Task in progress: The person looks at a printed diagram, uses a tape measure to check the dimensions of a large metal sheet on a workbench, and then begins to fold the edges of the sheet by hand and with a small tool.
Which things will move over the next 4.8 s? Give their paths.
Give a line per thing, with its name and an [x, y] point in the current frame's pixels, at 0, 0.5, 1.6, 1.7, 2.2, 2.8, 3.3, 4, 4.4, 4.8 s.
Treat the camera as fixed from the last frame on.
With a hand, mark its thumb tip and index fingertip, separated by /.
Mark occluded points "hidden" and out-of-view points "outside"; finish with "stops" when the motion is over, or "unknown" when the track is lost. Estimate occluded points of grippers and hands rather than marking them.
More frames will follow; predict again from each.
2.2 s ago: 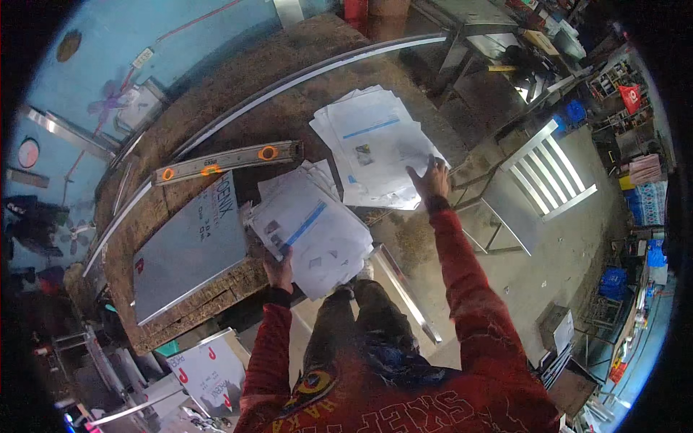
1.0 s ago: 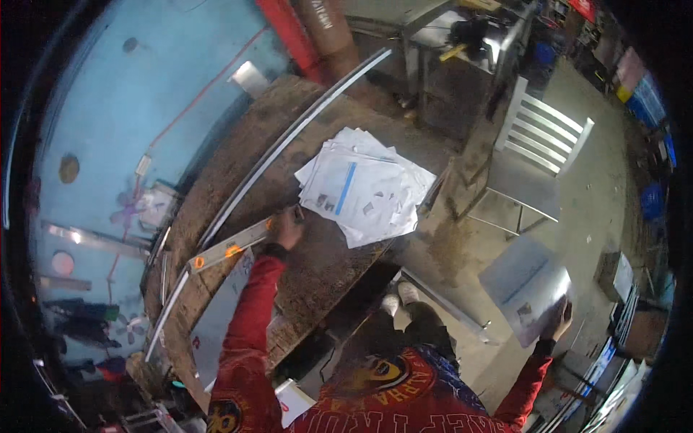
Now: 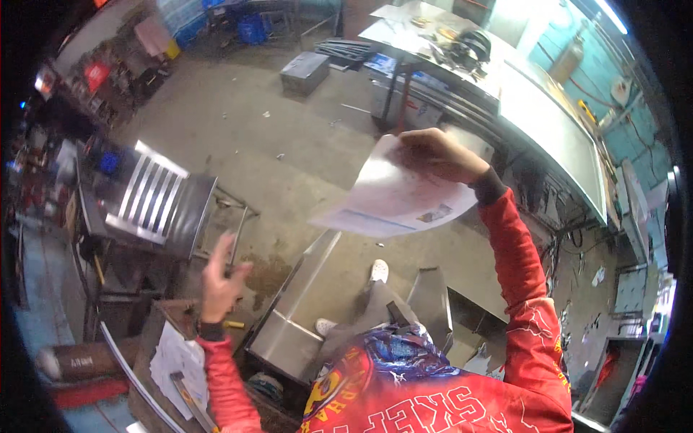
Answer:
printed diagram sheet: [395, 197] [440, 159] [473, 71] [471, 70] [443, 33] [436, 20] [437, 20] [439, 25] stops
left hand: [248, 267]/[230, 241] [422, 154]/[422, 154] [454, 54]/[454, 58] [452, 53]/[452, 56] [423, 19]/[423, 21] [416, 7]/[417, 9] [418, 7]/[420, 10] [420, 13]/[422, 16] [421, 12]/[423, 15] [416, 15]/[418, 18]
right hand: [410, 161]/[400, 146] [494, 162]/[484, 159] [493, 86]/[493, 87] [491, 83]/[491, 84] [465, 46]/[465, 49] [457, 33]/[460, 38] [458, 32]/[461, 37] [458, 36]/[460, 39] stops

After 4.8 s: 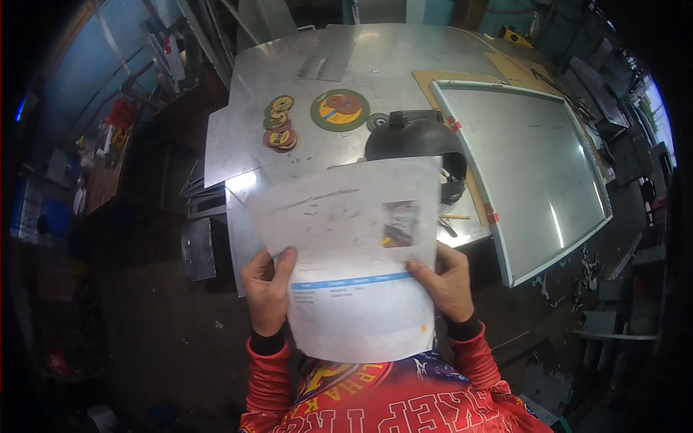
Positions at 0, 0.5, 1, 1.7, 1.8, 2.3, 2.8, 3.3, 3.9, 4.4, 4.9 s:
printed diagram sheet: [353, 260] [300, 254] [367, 203] [379, 193] [354, 216] [341, 225] [324, 224] [329, 227] [254, 289] [256, 315] [237, 287]
black welding helmet: [416, 143] [409, 154] [406, 59] [311, 102] [295, 106] [365, 76] stops
black tape measure with strap: hidden hidden [446, 189] [446, 189] [446, 189] [446, 189] [439, 173] [426, 172] stops
steel try square: hidden hidden [436, 135] [433, 142] [432, 143] [430, 146] [424, 142] [432, 144] stops
left hand: [290, 252]/[295, 242] [258, 258]/[263, 254] [330, 204]/[331, 203] [345, 192]/[343, 195] [322, 219]/[322, 219] [300, 234]/[301, 232] [277, 241]/[282, 239] [284, 248]/[288, 246] [228, 328]/[228, 321] [229, 344]/[233, 339] [209, 300]/[212, 294]
right hand: [409, 264]/[409, 248] [445, 153]/[436, 120] [438, 31]/[420, 11] [324, 75]/[303, 64] [319, 85]/[297, 63] [447, 179]/[458, 161] [426, 173]/[443, 165] [386, 223]/[388, 193] [373, 233]/[368, 219] [354, 227]/[349, 210] [317, 248]/[322, 244]

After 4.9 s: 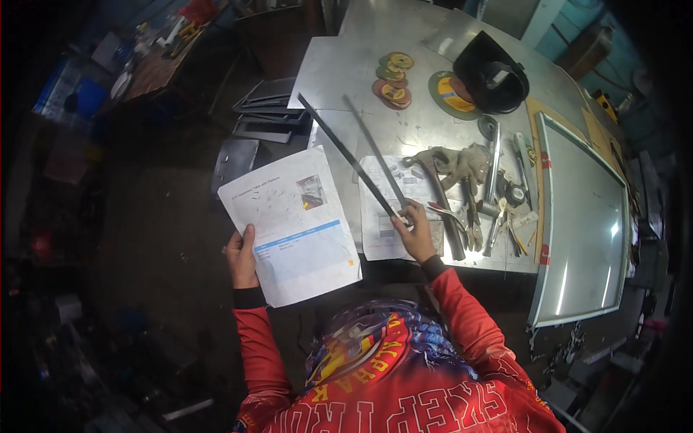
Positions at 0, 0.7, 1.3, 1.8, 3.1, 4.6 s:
printed diagram sheet: [292, 225] [350, 206] [357, 204] stops
black tape measure with strap: [515, 195] [515, 195] [518, 184] [370, 211] stops
U-shaped metal strip: [363, 162] [390, 103] [393, 110] stops
yellow and black tape measure: [534, 155] [534, 155] [534, 155] [534, 155] [528, 151] [424, 279]
left hand: [250, 227]/[255, 221] [317, 191]/[315, 193] [323, 204]/[313, 187] [315, 205]/[309, 190] [317, 242]/[312, 233] [437, 300]/[436, 275]
right hand: [394, 217]/[400, 216] [406, 138]/[418, 123] [511, 191]/[526, 173] [367, 231]/[371, 200] [524, 166]/[515, 135] [440, 301]/[444, 287]

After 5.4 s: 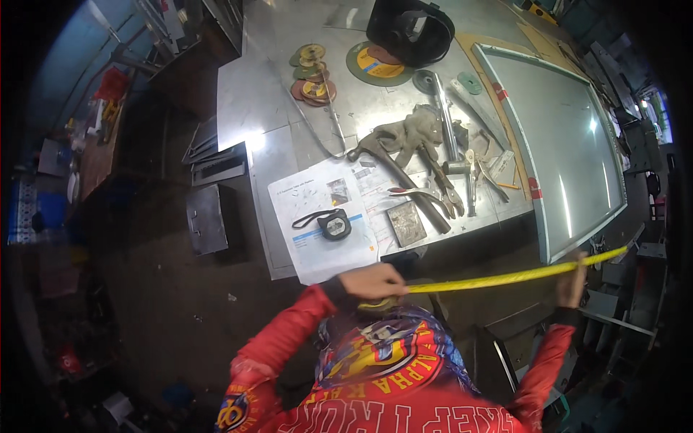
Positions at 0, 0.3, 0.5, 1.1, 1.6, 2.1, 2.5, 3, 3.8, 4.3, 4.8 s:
yellow and black tape measure: [376, 302] [462, 280] [437, 280] [529, 262] [525, 272] [541, 272] [548, 271] [526, 282] [538, 277] [531, 278] [527, 280]
left hand: [406, 291]/[397, 300] [476, 269]/[470, 272] [452, 270]/[447, 273] [471, 263]/[466, 269] [463, 275]/[456, 286] [469, 277]/[462, 287] [467, 276]/[459, 288] [465, 279]/[456, 292] [483, 274]/[477, 285] [473, 281]/[468, 292] [469, 283]/[463, 294]
right hand: [581, 252]/[571, 245] [488, 266]/[474, 257] [523, 243]/[516, 239] [595, 199]/[591, 197] [567, 224]/[562, 225] [587, 219]/[582, 219] [591, 223]/[585, 222] [565, 219]/[559, 220] [577, 229]/[573, 231] stops

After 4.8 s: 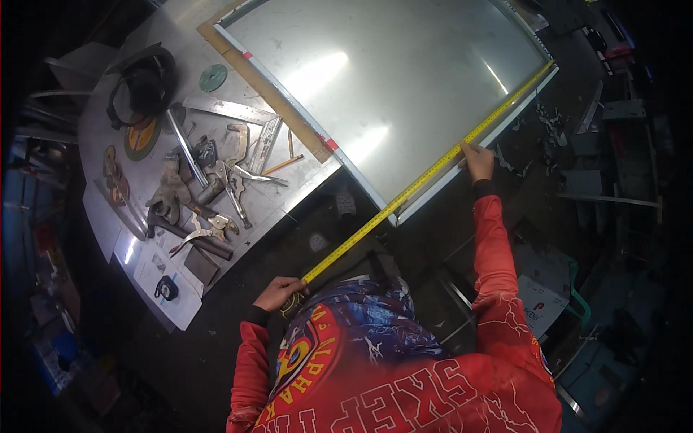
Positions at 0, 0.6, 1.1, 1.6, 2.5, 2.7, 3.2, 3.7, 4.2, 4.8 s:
yellow and black tape measure: [292, 300] [292, 302] [292, 302] [294, 301] [381, 220] [385, 226] [464, 266] [463, 260] [457, 233] [448, 254]
left hand: [303, 282]/[306, 293] [303, 284]/[306, 294] [303, 284]/[305, 294] [303, 283]/[305, 294] [362, 193]/[373, 200] [372, 189]/[384, 196] [371, 107]/[385, 120] [373, 140]/[375, 151] [297, 288]/[296, 289] [285, 263]/[289, 265]
right hand: [462, 141]/[464, 147] [464, 142]/[462, 149] [467, 141]/[462, 152] [465, 144]/[464, 151] [384, 194]/[362, 195] [384, 205]/[372, 198] [454, 283]/[456, 262] [451, 266]/[450, 248] [448, 239]/[447, 227] [439, 261]/[445, 244]

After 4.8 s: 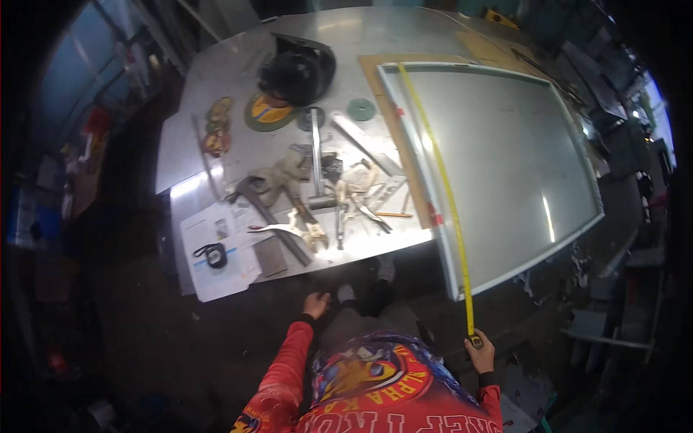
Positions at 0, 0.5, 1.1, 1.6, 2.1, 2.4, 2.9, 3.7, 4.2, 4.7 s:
yellow and black tape measure: [475, 341] [479, 336] [466, 347] [463, 350] [464, 351] [464, 349] [465, 339] [462, 343] [466, 342] [473, 323]
left hand: [328, 294]/[329, 297] [317, 311]/[316, 312] [302, 299]/[296, 299] [293, 291]/[287, 295] [298, 309]/[297, 308] [300, 309]/[300, 308] [299, 310]/[299, 309] [292, 307]/[292, 306] [296, 309]/[296, 309] [286, 313]/[286, 312]
right hand: [467, 343]/[475, 332] [470, 337]/[478, 326] [460, 346]/[471, 335] [457, 349]/[470, 338] [455, 349]/[471, 339] [455, 348]/[472, 337] [458, 337]/[470, 328] [455, 341]/[467, 331] [458, 340]/[471, 333] [461, 322]/[475, 306]

